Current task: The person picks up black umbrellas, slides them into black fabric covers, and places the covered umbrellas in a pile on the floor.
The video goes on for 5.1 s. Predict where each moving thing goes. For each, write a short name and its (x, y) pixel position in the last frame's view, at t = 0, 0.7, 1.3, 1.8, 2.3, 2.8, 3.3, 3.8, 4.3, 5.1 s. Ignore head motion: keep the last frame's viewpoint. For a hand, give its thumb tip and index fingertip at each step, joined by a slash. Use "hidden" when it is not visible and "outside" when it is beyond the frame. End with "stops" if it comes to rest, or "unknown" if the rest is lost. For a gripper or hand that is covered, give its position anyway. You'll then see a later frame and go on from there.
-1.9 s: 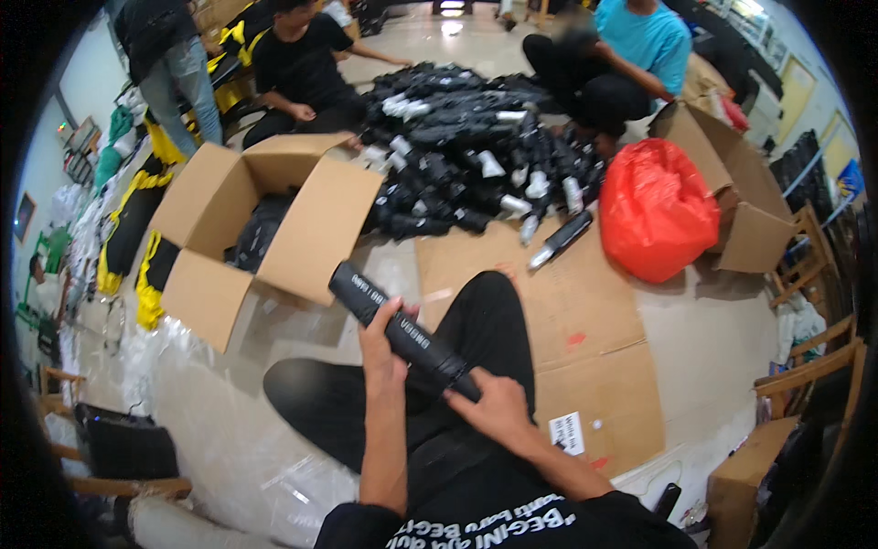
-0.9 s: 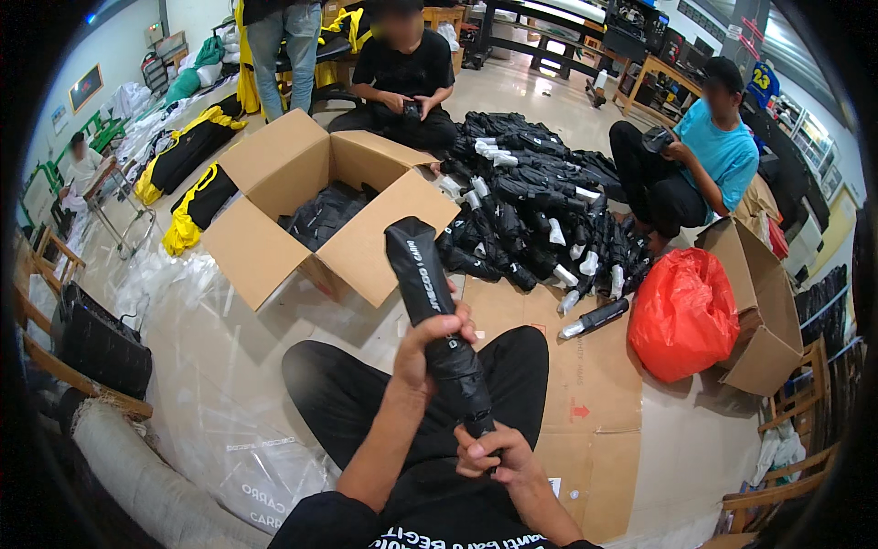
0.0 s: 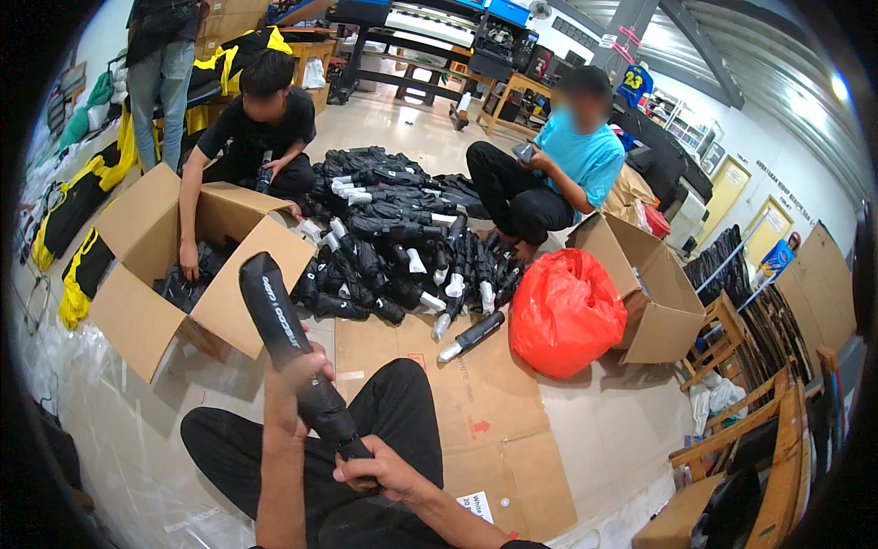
black umbrella in printed cover, black handle: (302, 364) (298, 353) (282, 344) (313, 328) (333, 331) (317, 322) (282, 311) (276, 290) (259, 294) (299, 369)
left hand: (321, 357)/(306, 328) (320, 354)/(304, 322) (313, 362)/(300, 328) (347, 402)/(316, 342) (345, 396)/(332, 380) (346, 419)/(341, 409) (302, 302)/(298, 287) (300, 292)/(295, 275) (285, 297)/(279, 281) (320, 374)/(306, 367)
right hand: (336, 470)/(346, 470) (332, 468)/(338, 466) (314, 444)/(317, 436) (330, 436)/(335, 429) (339, 427)/(352, 430) (335, 421)/(343, 421) (303, 413)/(319, 419) (296, 410)/(305, 410) (285, 409)/(292, 409) (303, 415)/(317, 385)

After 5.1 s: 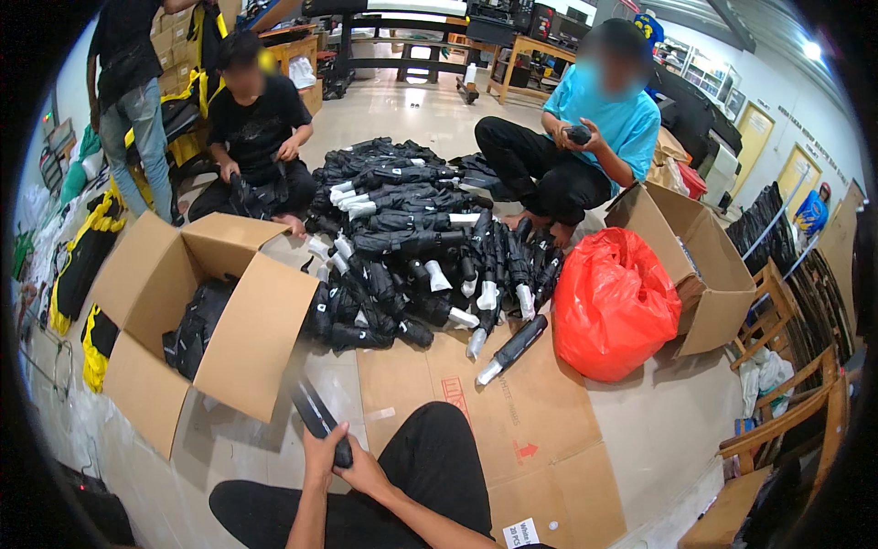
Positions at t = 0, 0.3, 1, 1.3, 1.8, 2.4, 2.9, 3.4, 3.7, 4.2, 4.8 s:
black umbrella in printed cover, black handle: (321, 419) (325, 419) (376, 402) (359, 402) (334, 402) (333, 404) (264, 385) (200, 410) (192, 398) (185, 403) (269, 428)
left hand: (343, 425)/(328, 415) (339, 427)/(326, 421) (394, 375)/(378, 371) (372, 378)/(356, 372) (338, 370)/(321, 368) (317, 364)/(309, 359) (296, 375)/(286, 369) (208, 366)/(211, 323) (217, 357)/(222, 327) (199, 363)/(208, 333) (311, 411)/(302, 391)
right hand: (333, 464)/(344, 430) (341, 469)/(346, 448) (343, 459)/(350, 449) (332, 464)/(337, 457) (323, 473)/(327, 467) (331, 481)/(336, 477) (319, 458)/(333, 459) (295, 483)/(314, 480) (291, 482)/(314, 479) (293, 498)/(316, 495) (322, 484)/(331, 439)

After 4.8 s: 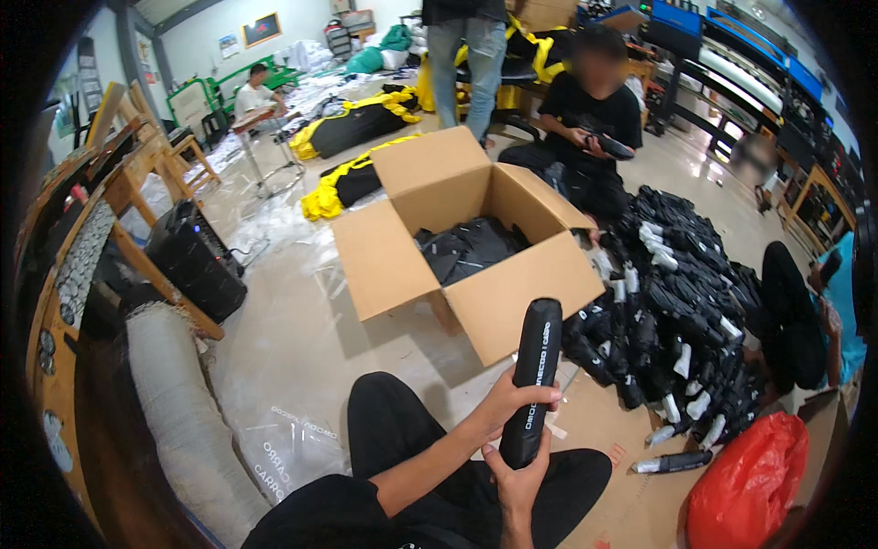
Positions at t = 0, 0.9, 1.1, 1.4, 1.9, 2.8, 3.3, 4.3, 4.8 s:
black umbrella in printed cover, black handle: (531, 384) (677, 438) stops
black umbrella with white-wrapped handle: hidden hidden hidden hidden (583, 308) (583, 308) (583, 308) (585, 321) (595, 358)
black fabric umbrella cover: hidden hidden hidden hidden hidden hidden (520, 266) (556, 331) (469, 437)
left hand: (558, 394)/(556, 373) (522, 465)/(519, 459) (527, 476)/(523, 466) (517, 480)/(517, 470) (455, 261)/(451, 256) (424, 258)/(413, 251) (526, 259)/(524, 253) (562, 351)/(553, 328) (487, 407)/(482, 410)
right hand: (489, 447)/(531, 421) (629, 464)/(655, 452) (595, 430)/(615, 420) (503, 441)/(512, 431) (501, 414)/(507, 410) (530, 359)/(531, 361) (556, 358)/(564, 355) (573, 360)/(600, 344) (576, 357)/(597, 350)

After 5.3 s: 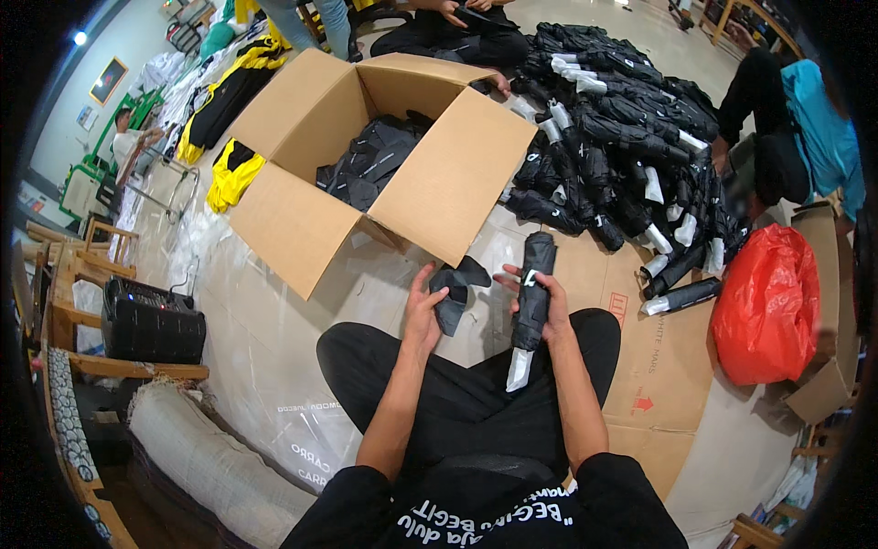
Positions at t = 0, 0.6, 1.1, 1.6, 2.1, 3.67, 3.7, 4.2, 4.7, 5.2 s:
black umbrella with white-wrapped handle: (531, 305) (541, 287) (499, 316) (539, 331) (549, 395) (548, 416) (548, 416) (542, 416) (525, 411) (524, 405)
black fabric umbrella cover: (456, 288) (498, 285) (463, 301) (468, 299) (516, 315) (517, 334) (518, 334) (523, 336) (488, 348) (500, 327)
left hand: (448, 292)/(433, 264) (471, 307)/(463, 297) (465, 293)/(453, 283) (475, 305)/(468, 297) (518, 325)/(516, 314) (504, 367)/(511, 352) (504, 367)/(510, 352) (490, 343)/(511, 353) (498, 346)/(513, 357) (517, 368)/(535, 363)
right hand: (540, 271)/(509, 269) (563, 254)/(538, 254) (490, 291)/(480, 303) (545, 293)/(517, 308) (549, 361)/(535, 351) (545, 404)/(536, 362) (546, 403)/(536, 363) (541, 404)/(538, 365) (533, 451)/(547, 409) (543, 440)/(532, 438)

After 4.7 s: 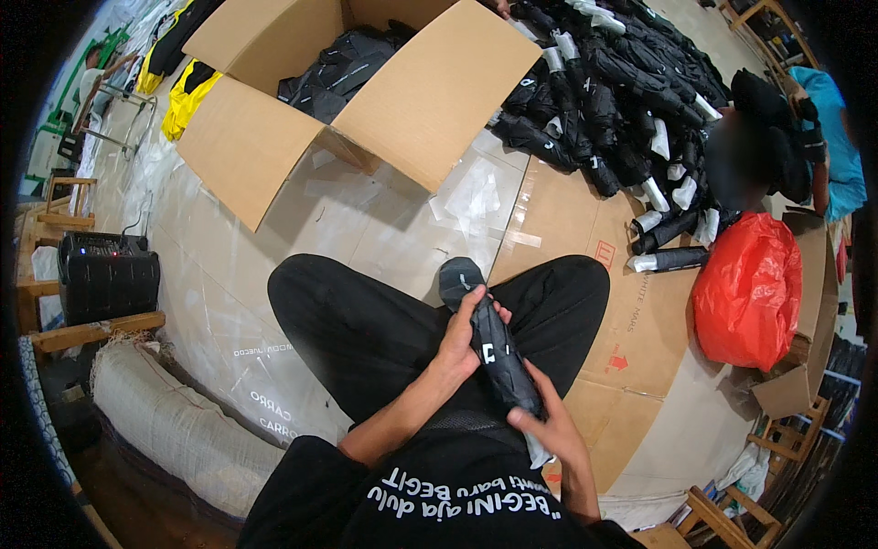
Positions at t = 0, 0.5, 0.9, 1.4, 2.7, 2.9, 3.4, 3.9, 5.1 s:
black umbrella with white-wrapped handle: (505, 368) (509, 363) (511, 326) (481, 299) (452, 279) (437, 302) (433, 302) (443, 285) (483, 278)
black fabric umbrella cover: (464, 288) (484, 268) (491, 264) (468, 276) (436, 257) (409, 269) (390, 239) (433, 261) (481, 264)
left hand: (476, 287)/(490, 300) (501, 318)/(520, 313) (518, 343)/(543, 319) (504, 297)/(505, 301) (458, 277)/(468, 269) (412, 252)/(418, 234) (381, 214)/(391, 199) (467, 298)/(469, 274) (516, 328)/(525, 313)
right hand: (510, 412)/(527, 364) (523, 400)/(508, 396) (548, 364)/(503, 379) (495, 364)/(523, 344) (480, 356)/(497, 338) (476, 378)/(475, 370) (483, 388)/(479, 387) (490, 365)/(466, 377) (512, 364)/(492, 373)

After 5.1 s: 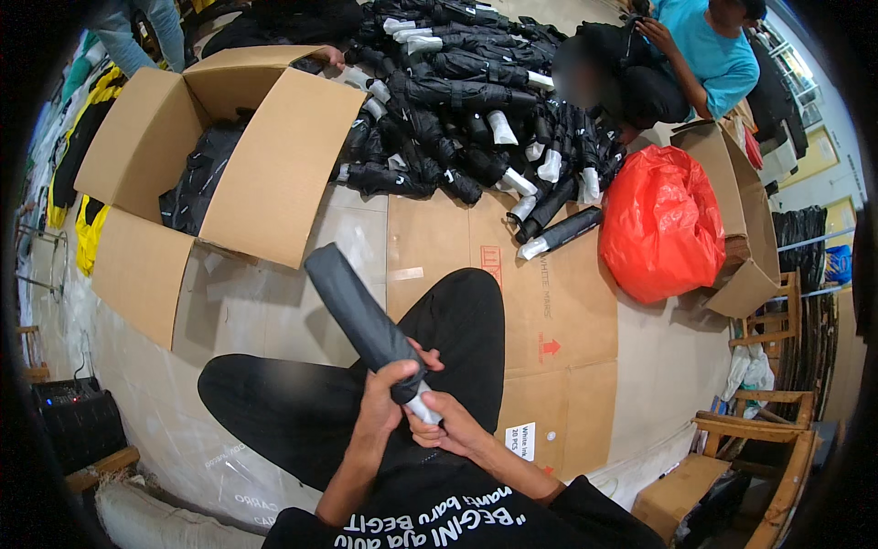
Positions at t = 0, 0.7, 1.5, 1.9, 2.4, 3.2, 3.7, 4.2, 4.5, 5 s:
black umbrella with white-wrapped handle: (370, 329) (586, 235) (588, 266) stops
black fabric umbrella cover: (361, 318) (593, 229) (591, 256) stops
black umbrella with white-wrapped handle: (384, 180) (384, 180) (384, 180) (374, 183) (423, 282) (461, 411) (433, 430) (429, 427) (419, 415) (432, 413)
black fabric umbrella cover: hidden hidden hidden (174, 181) (336, 319) (333, 338) (330, 356) (341, 365) (358, 356) (352, 353)
left hand: (409, 365)/(417, 348) (279, 295)/(285, 282) (199, 241)/(199, 239) (187, 170)/(177, 166) (311, 333)/(289, 308) (349, 350)/(340, 340) (358, 361)/(350, 354) (341, 346)/(333, 358) (372, 371)/(358, 355) (352, 355)/(339, 350)
right hand: (425, 397)/(413, 411) (531, 266)/(552, 256) (431, 291)/(445, 282) (396, 202)/(395, 182) (432, 262)/(414, 261) (469, 384)/(442, 384) (436, 419)/(413, 405) (432, 412)/(408, 397) (430, 397)/(406, 381) (439, 393)/(419, 380)

